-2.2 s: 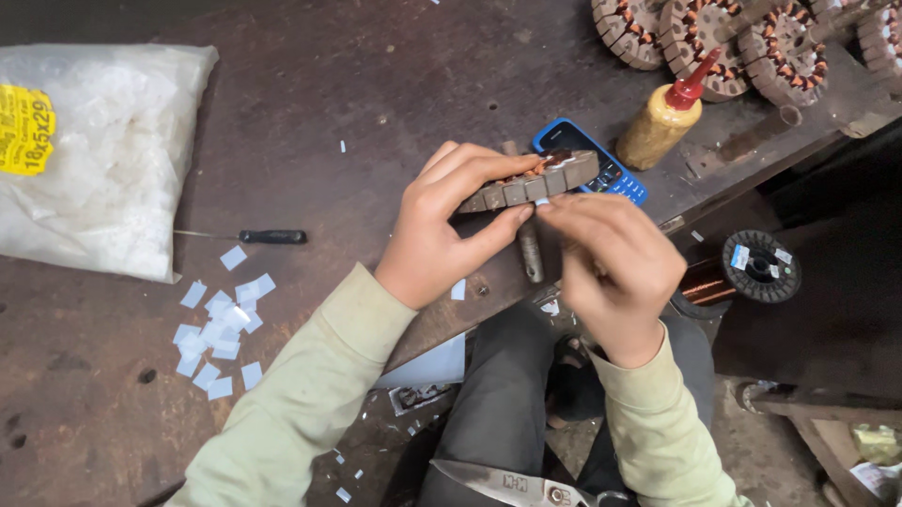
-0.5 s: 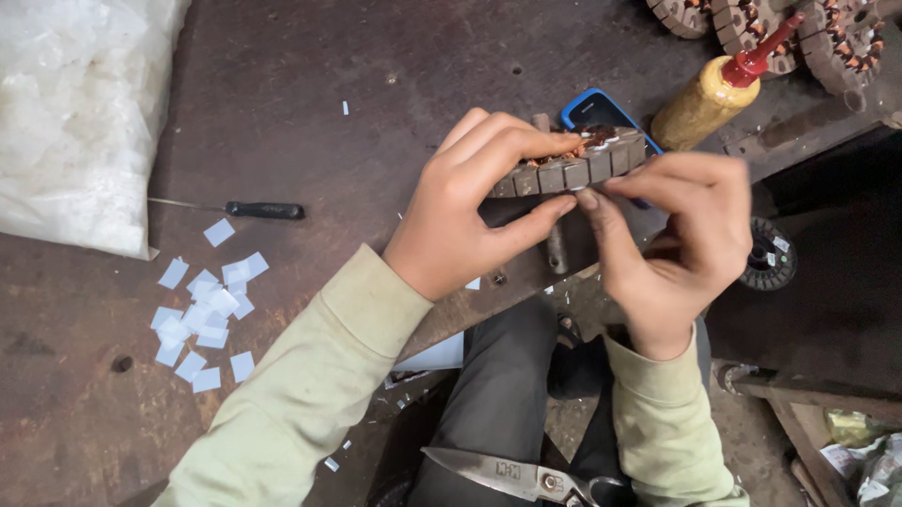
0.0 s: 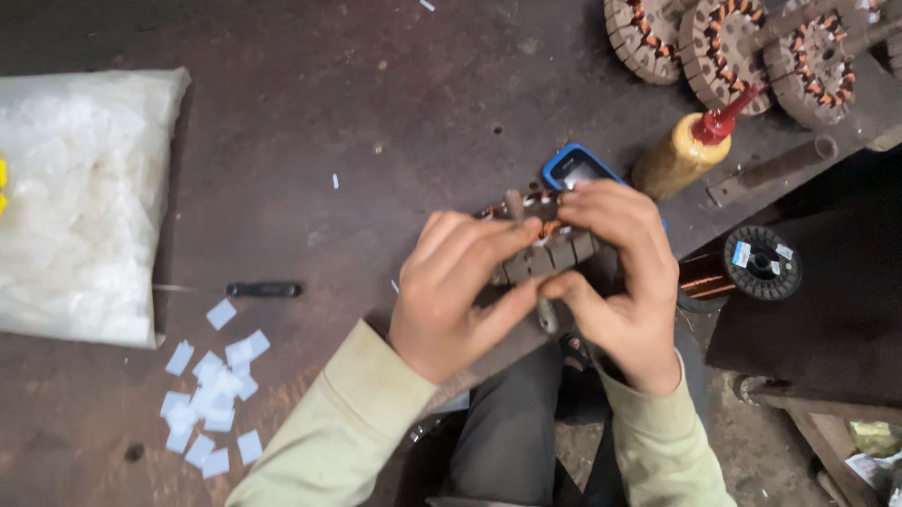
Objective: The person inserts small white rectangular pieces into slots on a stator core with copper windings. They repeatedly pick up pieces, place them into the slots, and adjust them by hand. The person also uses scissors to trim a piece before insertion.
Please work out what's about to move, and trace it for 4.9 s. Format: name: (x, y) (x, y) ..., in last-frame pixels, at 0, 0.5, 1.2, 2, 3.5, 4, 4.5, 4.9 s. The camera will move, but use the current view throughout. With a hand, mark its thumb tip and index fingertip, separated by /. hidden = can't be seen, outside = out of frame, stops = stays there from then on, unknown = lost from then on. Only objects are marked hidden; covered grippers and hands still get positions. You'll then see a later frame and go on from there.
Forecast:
stator core with copper windings and shaft: (536, 245) (531, 248) (532, 248) (528, 248) (559, 238) (551, 228) (543, 219) (534, 241)
left hand: (538, 284)/(529, 229) (536, 296)/(526, 243) (522, 306)/(521, 252) (533, 297)/(514, 245) (553, 279)/(556, 225) (533, 221)/(519, 204) (537, 246)/(537, 203) (529, 269)/(538, 224)
right hand: (531, 277)/(572, 210) (534, 298)/(574, 223) (518, 302)/(568, 224) (531, 296)/(566, 225) (555, 269)/(591, 204) unknown

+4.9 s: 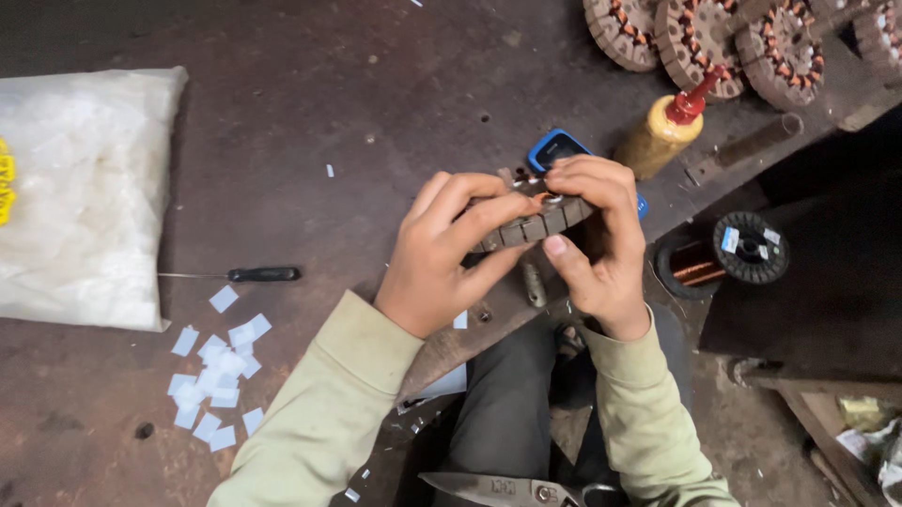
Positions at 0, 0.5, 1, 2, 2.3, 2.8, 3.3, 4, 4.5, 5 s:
stator core with copper windings and shaft: (524, 218) (524, 215) (503, 228) (492, 208) (490, 207) (497, 214) stops
small white insulation piece: hidden hidden hidden (258, 310) (313, 358) (366, 401) hidden hidden hidden hidden
left hand: (520, 245)/(526, 199) (507, 245)/(504, 199) (499, 262)/(503, 207) (262, 352)/(256, 306) (361, 407)/(324, 366) (360, 410)/(344, 402) (267, 349)/(217, 314) (402, 371)/(394, 355) (532, 356)/(534, 335) (615, 332)/(620, 314)
right hand: (545, 235)/(562, 184) (546, 232)/(565, 179) (532, 243)/(546, 194) (517, 217)/(537, 164) (507, 219)/(531, 163) (503, 237)/(540, 159) (512, 233)/(551, 158) (508, 355)/(503, 312) (555, 291)/(548, 268) (609, 236)/(593, 223)

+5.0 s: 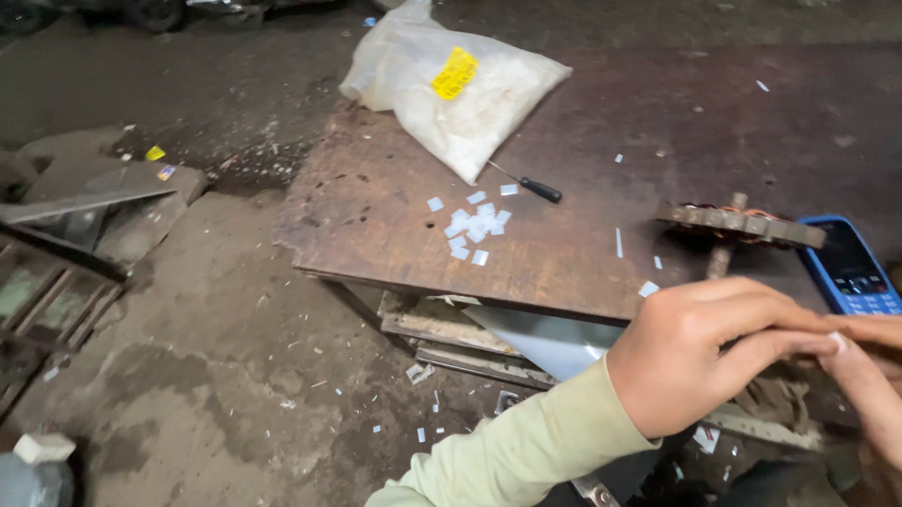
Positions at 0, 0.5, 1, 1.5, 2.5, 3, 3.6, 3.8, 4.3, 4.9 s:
stator core with copper windings and shaft: (740, 225) (740, 225) (740, 225) (740, 225) (740, 225) (731, 237) stops
small white insulation piece: hidden hidden (784, 335) (815, 365) (766, 338) (751, 258) (742, 268) (744, 267) (748, 265) (726, 270)
left hand: (793, 346)/(808, 337) (809, 331)/(821, 316) (740, 341)/(756, 307) (772, 367)/(785, 351) (736, 320)/(732, 311) (700, 259)/(722, 221) (713, 269)/(730, 224) (715, 271)/(733, 225) (719, 270)/(737, 225) (727, 284)/(728, 223)
right hand: (845, 349)/(832, 331) (825, 368)/(842, 340) (798, 370)/(821, 340) (856, 382)/(879, 369) (777, 353)/(781, 327) (766, 279)/(779, 267) (759, 298)/(758, 278) (758, 299)/(757, 275) (754, 294)/(753, 268) (726, 294)/(810, 232)

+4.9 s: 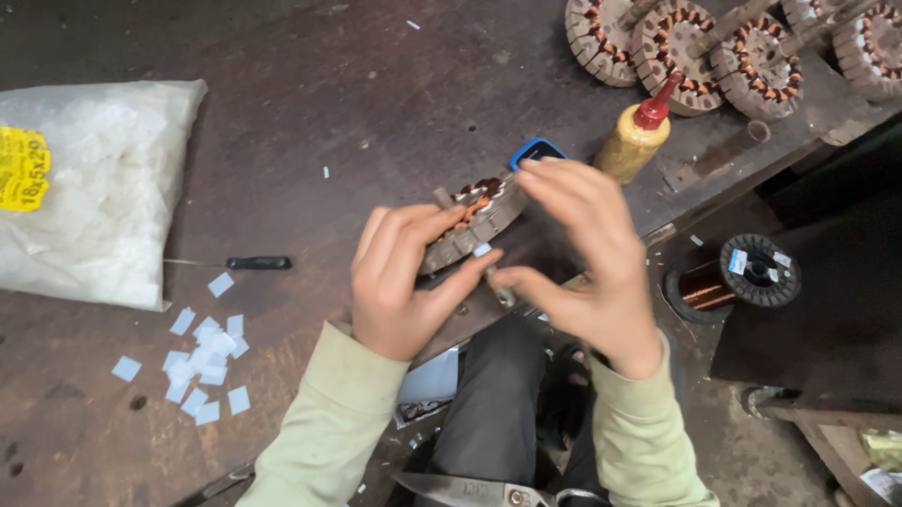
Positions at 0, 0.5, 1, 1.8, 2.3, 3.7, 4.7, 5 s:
stator core with copper windings and shaft: (471, 225) (448, 245) (444, 244) (463, 242) (472, 248) (477, 232) (466, 202) (477, 191)
small white insulation piece: (482, 251) (451, 236) (455, 239) (461, 242) (471, 246) (469, 229) hidden hidden
small white insulation piece: hidden hidden hidden hidden hidden hidden (306, 300) (395, 368)
left hand: (490, 259)/(456, 209) (455, 264)/(441, 220) (449, 263)/(436, 227) (464, 275)/(441, 230) (469, 282)/(452, 235) (476, 263)/(456, 221) (357, 347)/(291, 306) (401, 374)/(378, 369)
right hand: (495, 275)/(523, 187) (458, 273)/(478, 203) (456, 266)/(475, 206) (472, 274)/(488, 212) (477, 289)/(497, 224) (500, 248)/(514, 196) (488, 226)/(505, 171) (485, 248)/(507, 191)

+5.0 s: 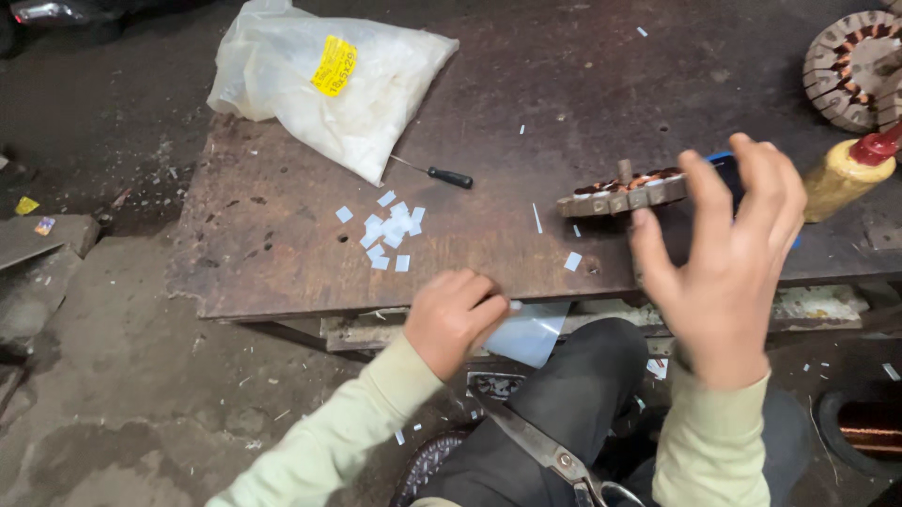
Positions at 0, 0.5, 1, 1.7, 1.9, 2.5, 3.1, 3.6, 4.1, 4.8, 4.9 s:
small white insulation piece: (514, 304) (607, 211) (616, 214) (628, 217) (644, 222) (645, 208) hidden hidden hidden (698, 198) (695, 199)
left hand: (516, 312)/(501, 298) (592, 222)/(597, 189) (611, 229)/(622, 212) (616, 220)/(619, 206) (623, 221)/(632, 198) (621, 208)/(629, 191) (641, 217)/(653, 201) (653, 213)/(659, 202) (659, 202)/(658, 198) (680, 199)/(680, 192) (677, 200)/(671, 184)
right hand: (642, 222)/(686, 173) (614, 219)/(625, 199) (636, 224)/(640, 217) (635, 233)/(638, 210) (656, 228)/(658, 206) (656, 220)/(653, 206) (684, 213)/(690, 194) (682, 218)/(688, 202) (686, 212)/(685, 198) (694, 218)/(711, 190) (688, 217)/(704, 189)

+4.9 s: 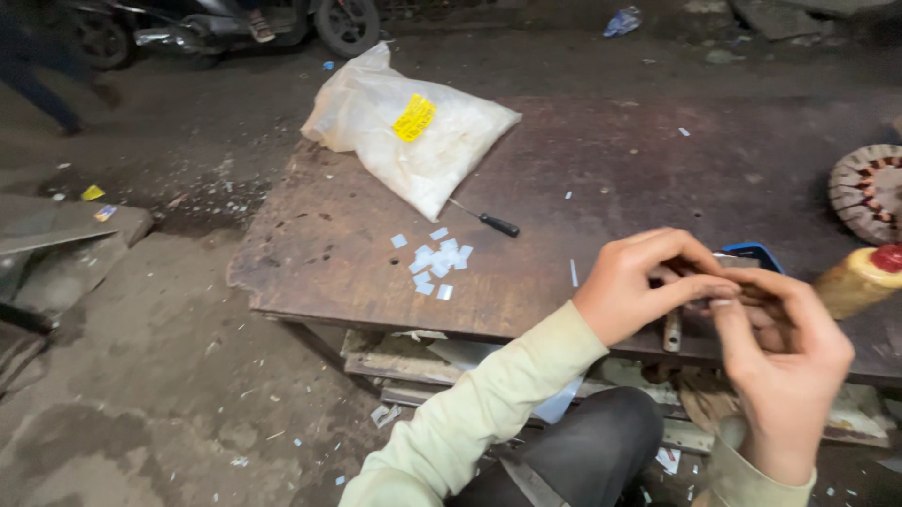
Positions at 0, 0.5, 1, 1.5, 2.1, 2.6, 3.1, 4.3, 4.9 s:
stator core with copper windings and shaft: (712, 265) (686, 266) (696, 274) (692, 279) stops
small white insulation piece: (729, 281) (713, 284) (726, 296) (729, 309) (707, 307) (705, 305) (705, 307) (709, 312) (712, 312)
left hand: (712, 280)/(707, 265) (680, 290)/(684, 254) (683, 299)/(691, 266) (681, 305)/(690, 267) (682, 305)/(694, 266) (683, 306)/(696, 267) (678, 307)/(697, 267) (680, 308)/(693, 269) (680, 305)/(703, 266)
right hand: (722, 296)/(738, 273) (717, 290)/(727, 277) (735, 316)/(745, 314) (737, 321)/(747, 319) (722, 331)/(722, 314) (714, 335)/(713, 310) (711, 338)/(706, 308) (724, 334)/(718, 318) (732, 342)/(725, 317)

